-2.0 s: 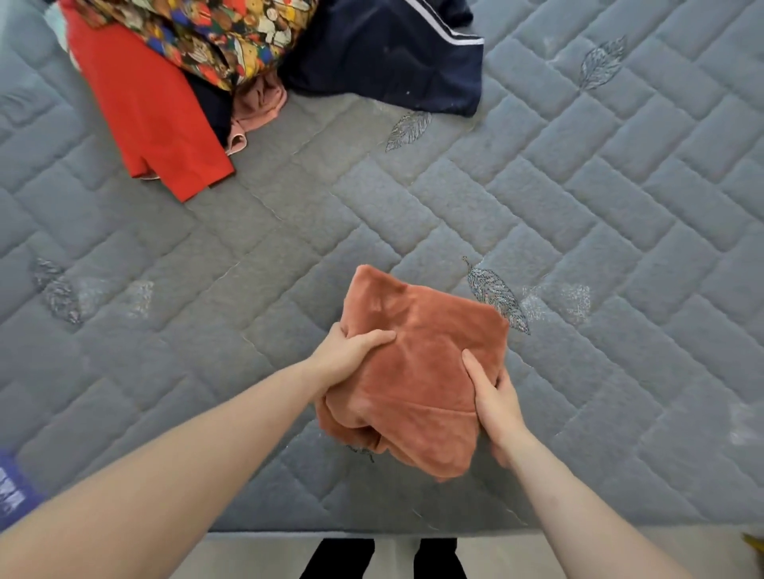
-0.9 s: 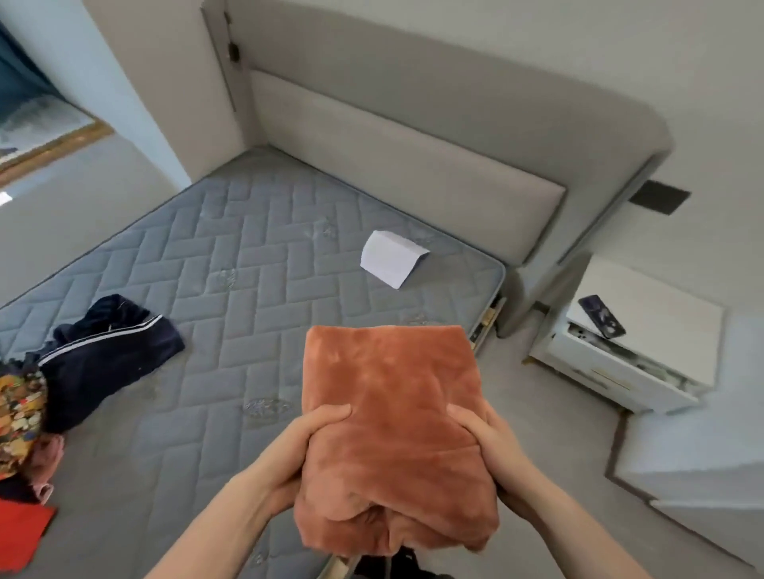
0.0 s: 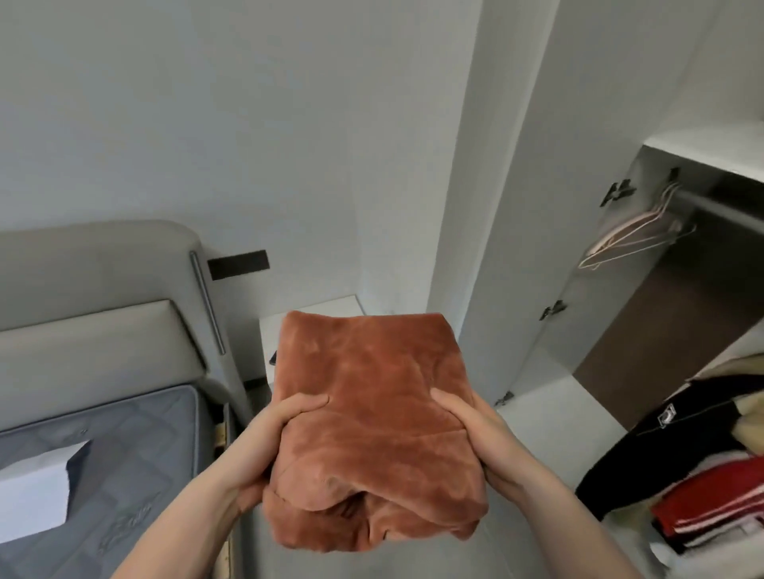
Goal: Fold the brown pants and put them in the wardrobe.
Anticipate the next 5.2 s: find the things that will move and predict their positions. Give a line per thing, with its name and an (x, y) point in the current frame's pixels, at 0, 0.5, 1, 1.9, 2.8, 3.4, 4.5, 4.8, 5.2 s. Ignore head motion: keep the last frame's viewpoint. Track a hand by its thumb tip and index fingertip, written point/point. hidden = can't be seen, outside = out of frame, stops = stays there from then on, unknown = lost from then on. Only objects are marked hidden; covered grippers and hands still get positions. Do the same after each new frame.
brown fleece pants: (375, 427) (498, 304) (658, 235) outside outside outside outside outside outside
left hand: (334, 397)/(349, 402) (481, 253)/(484, 279) (635, 167)/(634, 191) outside outside outside outside outside outside
right hand: (427, 389)/(427, 379) (569, 281)/(570, 280) (747, 191)/(737, 202) outside outside outside outside outside outside

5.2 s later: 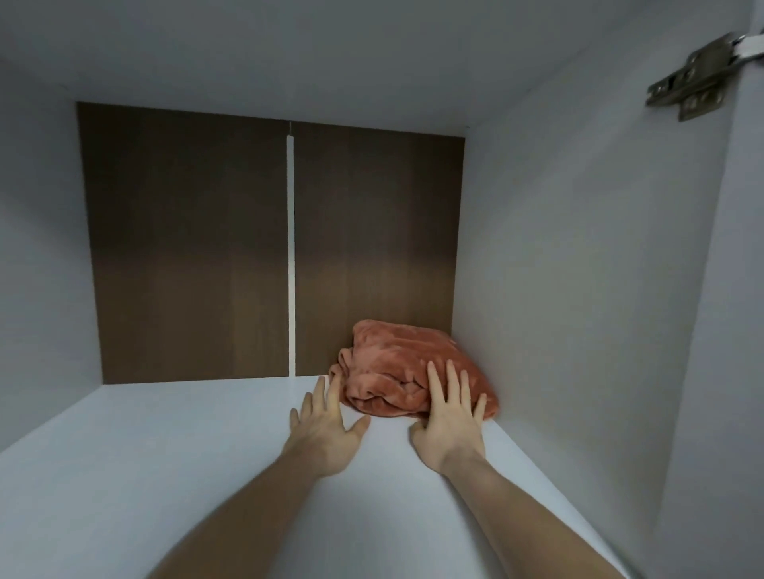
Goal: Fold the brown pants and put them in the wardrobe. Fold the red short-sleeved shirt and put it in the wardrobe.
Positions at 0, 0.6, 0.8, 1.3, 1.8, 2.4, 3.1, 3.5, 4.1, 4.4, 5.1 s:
left hand: (366, 410)/(335, 369) (351, 422)/(340, 403) (353, 429)/(346, 414) outside/(435, 539) unknown
right hand: (418, 422)/(435, 359) (443, 487)/(456, 445) (446, 518)/(456, 477) outside unknown

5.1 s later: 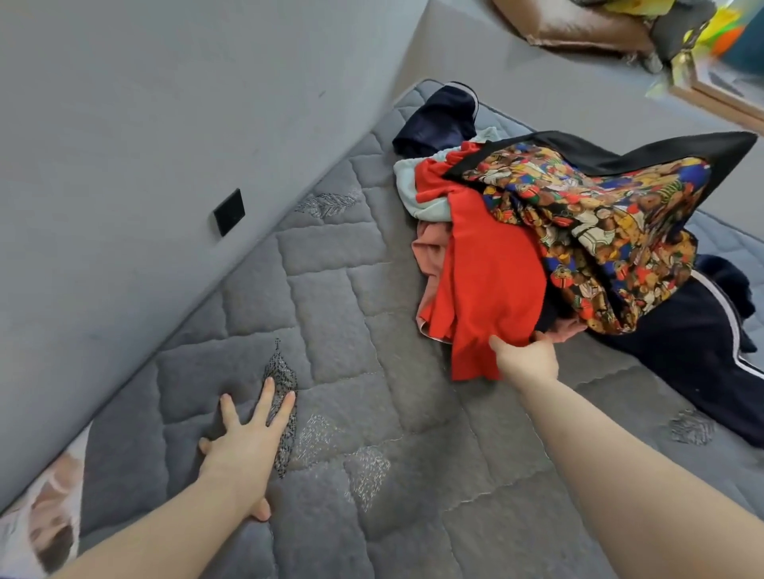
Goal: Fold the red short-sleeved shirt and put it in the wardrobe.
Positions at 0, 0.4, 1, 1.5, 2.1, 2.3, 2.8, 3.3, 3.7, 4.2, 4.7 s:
red short-sleeved polo shirt: (487, 275) (453, 326) hidden hidden hidden hidden hidden hidden hidden hidden hidden
left hand: (273, 519)/(290, 387) (261, 523)/(280, 410) unknown
right hand: (492, 334)/(522, 334) (469, 433)/(458, 429) unknown

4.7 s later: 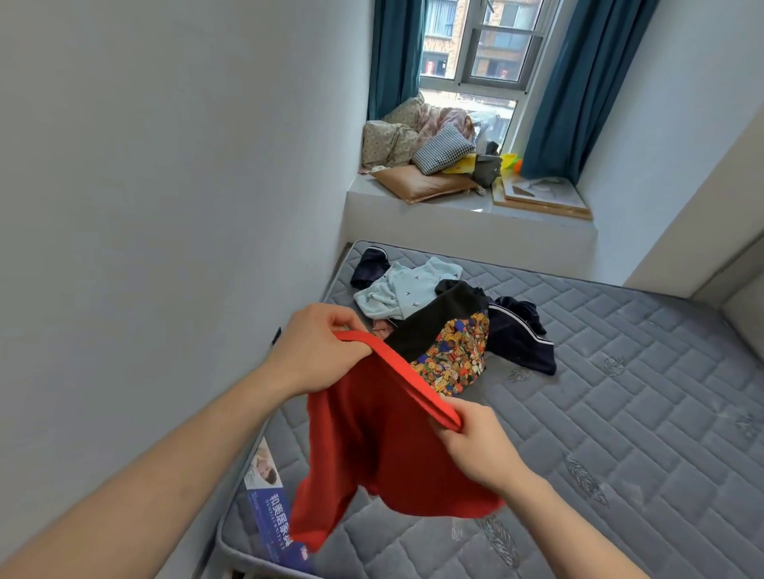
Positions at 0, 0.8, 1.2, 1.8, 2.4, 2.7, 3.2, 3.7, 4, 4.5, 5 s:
red short-sleeved polo shirt: (382, 436) (415, 460) (441, 340) (453, 276) (398, 474) (395, 499) (392, 495) (393, 498) (395, 491) (394, 490) (402, 485)
left hand: (366, 345)/(371, 348) (340, 367)/(327, 380) (361, 229)/(363, 235) (371, 235)/(360, 250) (332, 521)/(327, 528) outside (338, 512)/(329, 506) (337, 448)/(319, 452) (316, 435)/(308, 439) (331, 445)/(321, 459) (355, 438)/(354, 437)
right hand: (436, 422)/(431, 425) (518, 424)/(533, 442) (574, 267)/(578, 282) (582, 295)/(582, 304) (475, 551)/(474, 555) outside (438, 543)/(442, 534) (453, 445)/(472, 453) (488, 450)/(488, 458) (446, 488)/(452, 484) (445, 488)/(451, 480)

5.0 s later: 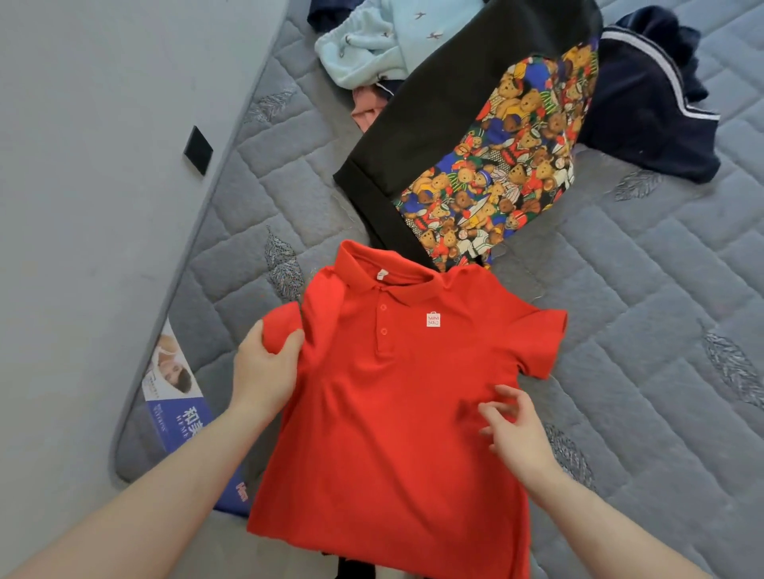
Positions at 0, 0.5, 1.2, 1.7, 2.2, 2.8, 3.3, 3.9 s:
red short-sleeved polo shirt: (396, 412) (468, 418) (441, 417) (443, 422) (467, 431) (467, 425) (464, 408) (458, 395)
left hand: (301, 332)/(298, 331) (503, 329)/(502, 316) (365, 575)/(352, 511) (343, 515)/(334, 525) outside (422, 350)/(422, 333) (429, 318)/(424, 321) (438, 316)/(441, 287)
right hand: (480, 404)/(491, 388) (546, 410)/(547, 395) (505, 516)/(504, 506) (525, 551)/(523, 539) outside/(554, 564) (542, 373)/(554, 357) (549, 336)/(545, 328) (514, 329)/(527, 310)

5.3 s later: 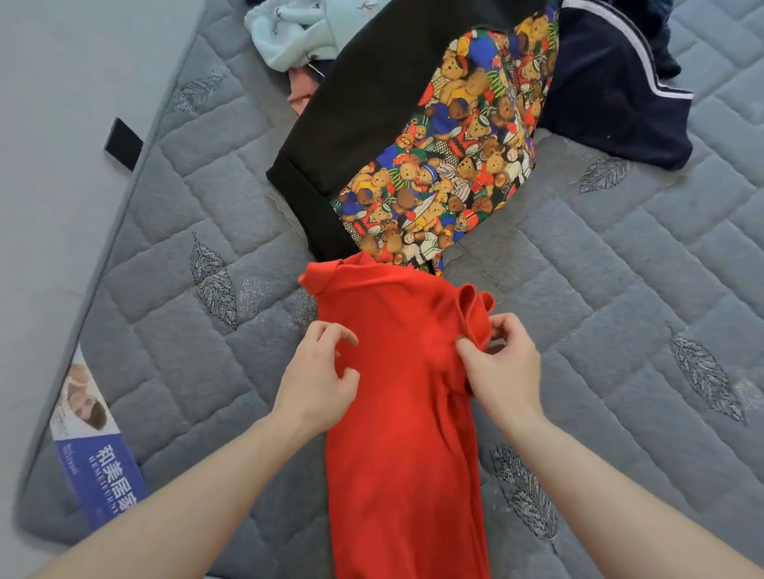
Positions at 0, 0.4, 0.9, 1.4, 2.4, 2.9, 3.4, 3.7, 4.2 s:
red short-sleeved polo shirt: (401, 412) (391, 421) (389, 445) (388, 443) (385, 406) (385, 403) (383, 401) (382, 399) (373, 526)
left hand: (347, 372)/(357, 347) (323, 392)/(329, 370) (316, 538)/(313, 512) outside (343, 475)/(345, 444) (366, 442)/(360, 454) (306, 430)/(307, 427) (349, 478)/(335, 484) outside
right hand: (458, 341)/(474, 337) (358, 365)/(357, 349) (452, 477)/(460, 453) outside (479, 443)/(472, 418) (460, 440)/(463, 441) (451, 442)/(467, 423) (445, 479)/(461, 463) outside/(468, 553)

